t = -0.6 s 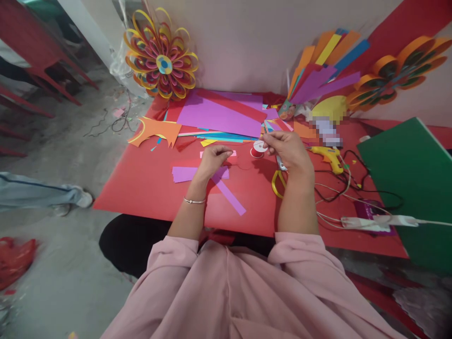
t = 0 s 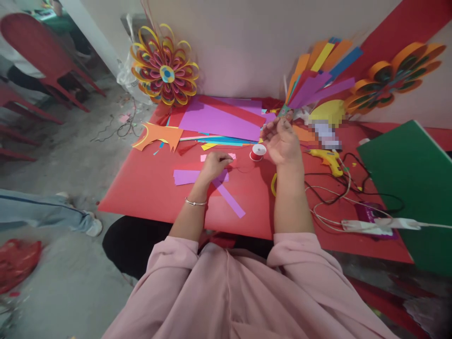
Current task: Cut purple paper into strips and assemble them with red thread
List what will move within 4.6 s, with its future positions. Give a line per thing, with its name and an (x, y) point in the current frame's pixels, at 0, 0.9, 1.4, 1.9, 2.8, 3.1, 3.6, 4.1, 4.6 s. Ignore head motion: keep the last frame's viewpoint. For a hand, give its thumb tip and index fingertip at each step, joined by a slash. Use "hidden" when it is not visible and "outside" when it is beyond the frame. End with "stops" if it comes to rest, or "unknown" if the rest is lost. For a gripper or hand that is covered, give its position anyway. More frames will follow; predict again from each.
red thread with tassel: (242, 160) (218, 146) (213, 159) (232, 158) (234, 194) (233, 194) stops
left hand: (231, 162)/(231, 165) (200, 142)/(201, 141) (209, 155)/(208, 153) (231, 173)/(230, 176) (236, 147)/(238, 130) (234, 141)/(234, 140) (230, 128)/(230, 129) (222, 117)/(221, 126) (231, 133)/(232, 140)
right hand: (279, 114)/(273, 125) (238, 146)/(241, 153) (215, 162)/(208, 148) (237, 130)/(233, 125) (240, 146)/(239, 113) (244, 145)/(244, 116) (248, 145)/(247, 122) (249, 146)/(245, 129) (249, 138)/(250, 121)

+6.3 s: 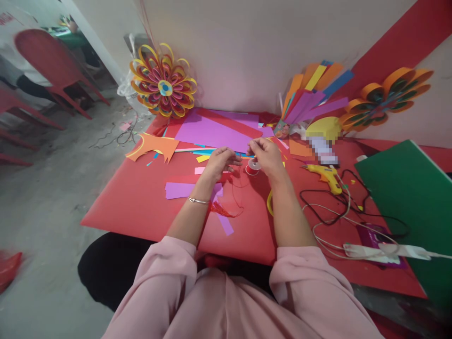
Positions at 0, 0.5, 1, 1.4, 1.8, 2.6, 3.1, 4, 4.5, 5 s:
red thread with tassel: (222, 209) (223, 210) (223, 210) (222, 209) (223, 210) (223, 210) (213, 186) (228, 200) (227, 198) (219, 197)
left hand: (237, 153)/(234, 156) (233, 151)/(229, 153) (235, 151)/(231, 152) (244, 155)/(237, 156) (241, 176)/(244, 166) (242, 174)/(242, 175) (207, 139)/(210, 138) (241, 168)/(240, 175) (236, 176)/(233, 179) (225, 171)/(224, 175)
right hand: (248, 137)/(248, 148) (241, 148)/(245, 154) (240, 155)/(237, 148) (245, 144)/(245, 146) (242, 141)/(245, 146) (251, 146)/(253, 149) (258, 150)/(259, 154) (276, 124)/(267, 136) (243, 158)/(240, 146) (245, 157)/(241, 140)

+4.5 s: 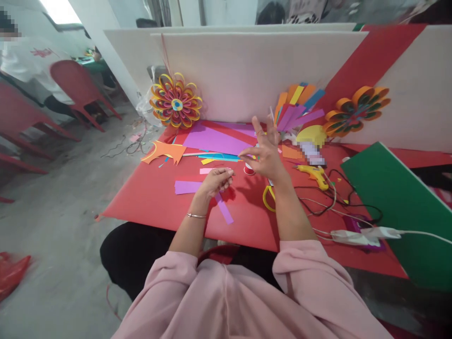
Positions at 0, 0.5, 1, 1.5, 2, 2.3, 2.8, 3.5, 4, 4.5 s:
red thread with tassel: (227, 189) (220, 190) (218, 189) (217, 189) (219, 188) (220, 190) (227, 190) (240, 215) (240, 222) (243, 213)
narrow purple paper strip: (223, 207) (223, 207) (223, 207) (223, 207) (223, 207) (223, 207) (223, 207) (218, 192) (215, 191) (212, 186)
left hand: (235, 171)/(233, 175) (226, 167)/(225, 172) (222, 165)/(221, 170) (223, 165)/(222, 171) (226, 169)/(225, 174) (227, 170)/(226, 175) (234, 176)/(230, 182) (247, 204)/(244, 212) (233, 208)/(236, 214) (220, 200)/(224, 204)
right hand: (240, 155)/(237, 147) (242, 156)/(239, 142) (241, 158)/(239, 152) (244, 146)/(249, 149) (233, 169)/(228, 150) (225, 175)/(223, 153) (229, 176)/(235, 179) (251, 188)/(253, 190) (252, 198)/(254, 201) (249, 189)/(250, 189)

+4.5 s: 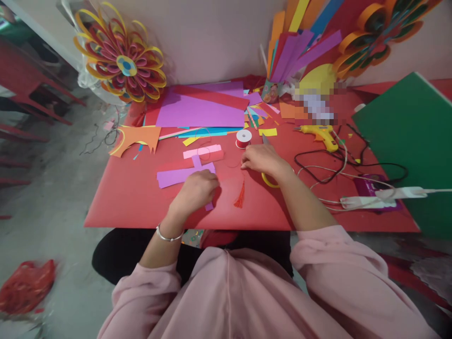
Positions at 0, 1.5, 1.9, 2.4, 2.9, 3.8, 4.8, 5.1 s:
yellow-handled scissors: (269, 175) (269, 175) (269, 175) (269, 175) (269, 175) (269, 175) (269, 165) (272, 163)
small red paper piece: hidden hidden hidden hidden hidden (266, 109) (260, 154) (260, 152)
left hand: (212, 186)/(218, 190) (247, 190)/(248, 187) (247, 191)/(248, 186) (243, 184)/(243, 183) (247, 175)/(246, 176) (245, 152)/(249, 162) (258, 151)/(254, 150) (256, 150)/(251, 151)
right hand: (244, 166)/(245, 166) (250, 145)/(250, 149) (260, 122)/(274, 119) (260, 126)/(271, 119) unknown

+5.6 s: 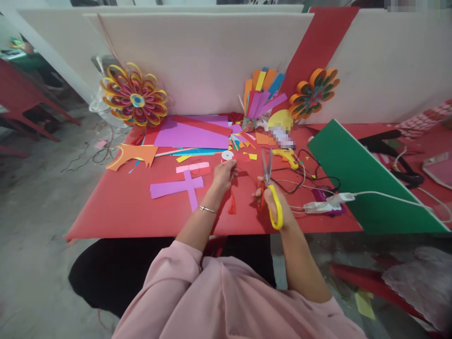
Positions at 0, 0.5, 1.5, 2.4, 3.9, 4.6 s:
yellow-handled scissors: (269, 189) (256, 199) (252, 201) (253, 197) (254, 190) (260, 180)
left hand: (237, 160)/(234, 163) (233, 162)/(231, 167) (238, 168)/(233, 175) (240, 166)/(237, 172) (244, 160)/(241, 165) (247, 157)/(241, 161)
right hand: (264, 189)/(256, 178) (248, 199)/(246, 189) (245, 200)/(239, 192) (245, 196)/(239, 190) (247, 189)/(242, 186) (249, 179)/(249, 177)

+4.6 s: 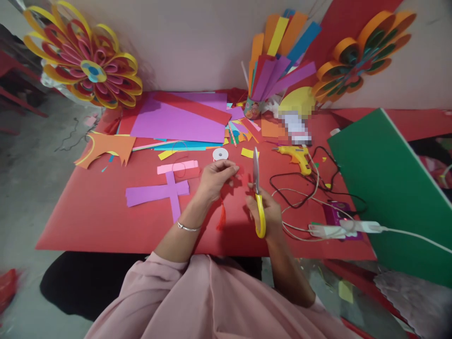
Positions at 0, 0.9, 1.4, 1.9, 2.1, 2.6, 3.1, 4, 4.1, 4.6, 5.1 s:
yellow-handled scissors: (258, 196) (250, 221) (221, 243) (208, 241) (207, 237) (206, 233) (201, 232) (205, 228) (206, 228) (247, 182) (246, 186)
small red paper piece: (241, 173) (204, 206) (205, 206) (190, 206) (189, 204) (188, 202) (187, 199) (190, 197) (189, 197) (188, 199) (197, 199)
left hand: (242, 167)/(235, 169) (206, 206)/(204, 202) (202, 204)/(201, 202) (192, 206)/(190, 207) (190, 203)/(189, 204) (190, 202)/(188, 202) (189, 198)/(186, 200) (191, 196)/(189, 197) (190, 197)/(188, 198) (190, 197)/(190, 199) (192, 201)/(191, 200)
right hand: (243, 195)/(245, 186) (228, 219)/(237, 191) (212, 245)/(214, 223) (197, 242)/(203, 226) (197, 239)/(203, 226) (196, 236)/(203, 224) (191, 235)/(199, 222) (195, 229)/(202, 221) (196, 229)/(202, 221) (246, 187)/(259, 176) (210, 196)/(209, 192)

